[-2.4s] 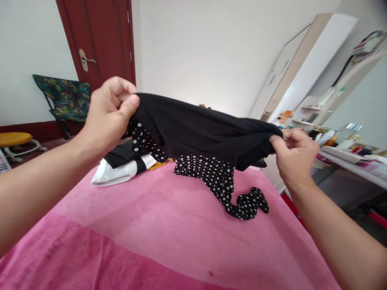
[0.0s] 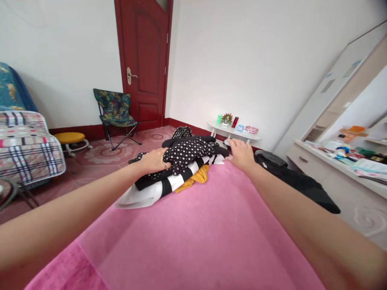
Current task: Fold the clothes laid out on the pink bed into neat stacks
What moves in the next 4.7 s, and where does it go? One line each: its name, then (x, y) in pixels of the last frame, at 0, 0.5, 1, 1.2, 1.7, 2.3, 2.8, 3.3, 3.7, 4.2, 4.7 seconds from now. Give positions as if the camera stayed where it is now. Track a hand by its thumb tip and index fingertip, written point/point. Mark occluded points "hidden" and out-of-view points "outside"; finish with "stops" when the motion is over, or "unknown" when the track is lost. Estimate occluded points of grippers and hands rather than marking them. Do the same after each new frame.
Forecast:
black lace-trimmed garment: (299, 184) (288, 180) (283, 189) (253, 230) (232, 249) (261, 278) (247, 280) outside outside (241, 276) outside
left hand: (169, 161)/(171, 150) (170, 165)/(170, 154) (171, 166)/(169, 155) (171, 166)/(169, 154) (211, 198)/(216, 178) outside (233, 284)/(246, 233) (228, 262)/(227, 260) (200, 168)/(199, 164) outside/(215, 259) outside/(216, 282)
right hand: (228, 155)/(230, 139) (291, 190)/(295, 189) (283, 188)/(285, 190) outside (291, 228)/(288, 218) (284, 229)/(287, 215) (276, 239)/(264, 225) outside (346, 289)/(331, 280) (247, 213)/(239, 189) (276, 219)/(272, 213)

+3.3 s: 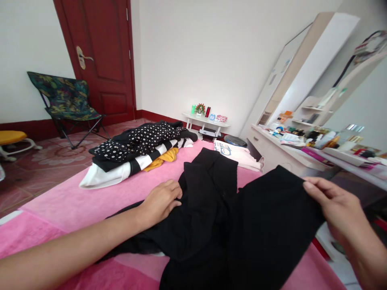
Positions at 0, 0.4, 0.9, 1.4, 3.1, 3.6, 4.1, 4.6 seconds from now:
black lace-trimmed garment: (209, 226) (193, 218) (195, 213) (199, 222) (202, 224) (204, 211) (202, 212) (190, 215)
left hand: (181, 202)/(181, 202) (160, 144)/(160, 142) (169, 239)/(173, 205) (170, 219)/(172, 214) (150, 168)/(155, 164) (193, 169)/(188, 161) (191, 195)/(199, 171) (152, 246)/(164, 205)
right hand: (301, 183)/(296, 180) (245, 198)/(241, 197) (205, 177)/(200, 162) (221, 175)/(219, 172) unknown

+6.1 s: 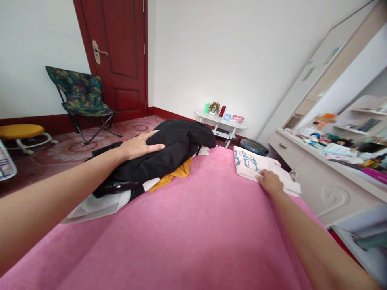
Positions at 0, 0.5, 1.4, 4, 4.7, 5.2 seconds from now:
pale pink printed sweatshirt: (263, 169) (261, 178) (253, 217) outside outside outside
left hand: (162, 147)/(157, 132) (160, 146)/(155, 131) (220, 221)/(222, 205) (88, 225)/(113, 200) (182, 233)/(179, 234) (187, 248)/(186, 199)

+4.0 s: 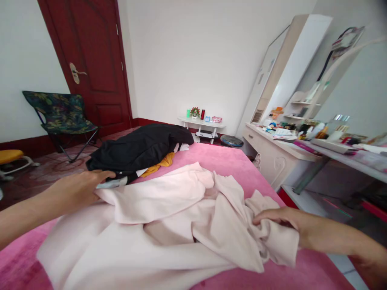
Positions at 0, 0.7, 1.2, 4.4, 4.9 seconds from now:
pale pink printed sweatshirt: (175, 226) (181, 225) (178, 228) (189, 224) (188, 230)
left hand: (104, 192)/(116, 179) (165, 188)/(164, 191) (169, 197)/(168, 174) (156, 159)/(169, 153) (165, 184)/(168, 189)
right hand: (277, 241)/(254, 222) (236, 195)/(232, 192) (239, 258)/(225, 200) (224, 189)/(219, 184) (234, 190)/(238, 172)

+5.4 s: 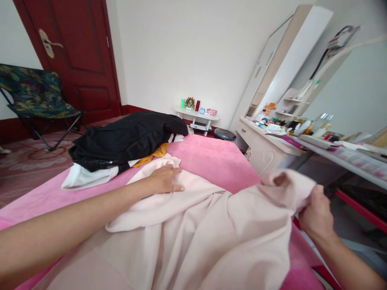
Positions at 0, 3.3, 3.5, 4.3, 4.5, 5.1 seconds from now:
pale pink printed sweatshirt: (193, 226) (196, 178) (196, 178) (190, 178) (190, 176) (197, 194)
left hand: (183, 188)/(180, 169) (180, 213)/(188, 190) (164, 241)/(184, 209) (155, 223)/(178, 215) (156, 210)/(179, 209) (119, 206)/(135, 213)
right hand: (314, 183)/(291, 190) (242, 196)/(239, 187) (257, 211)/(256, 199) (222, 187)/(207, 178) (226, 180)/(216, 181) unknown

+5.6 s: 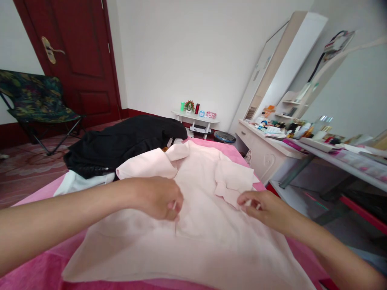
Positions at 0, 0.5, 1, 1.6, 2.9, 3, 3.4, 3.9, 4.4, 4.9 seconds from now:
pale pink printed sweatshirt: (193, 213) (199, 193) (198, 193) (197, 196) (191, 198) (192, 198) (194, 202) stops
left hand: (174, 216)/(174, 219) (202, 210)/(192, 217) (194, 185)/(198, 176) (196, 185)/(200, 176) (191, 156)/(191, 156) (190, 155)/(190, 154) (198, 157)/(198, 151) (202, 157)/(198, 150) (195, 172)/(195, 165) (148, 189)/(159, 184)
right hand: (246, 209)/(240, 209) (222, 177)/(231, 189) (227, 162)/(230, 161) (234, 161)/(234, 158) (205, 172)/(205, 167) stops

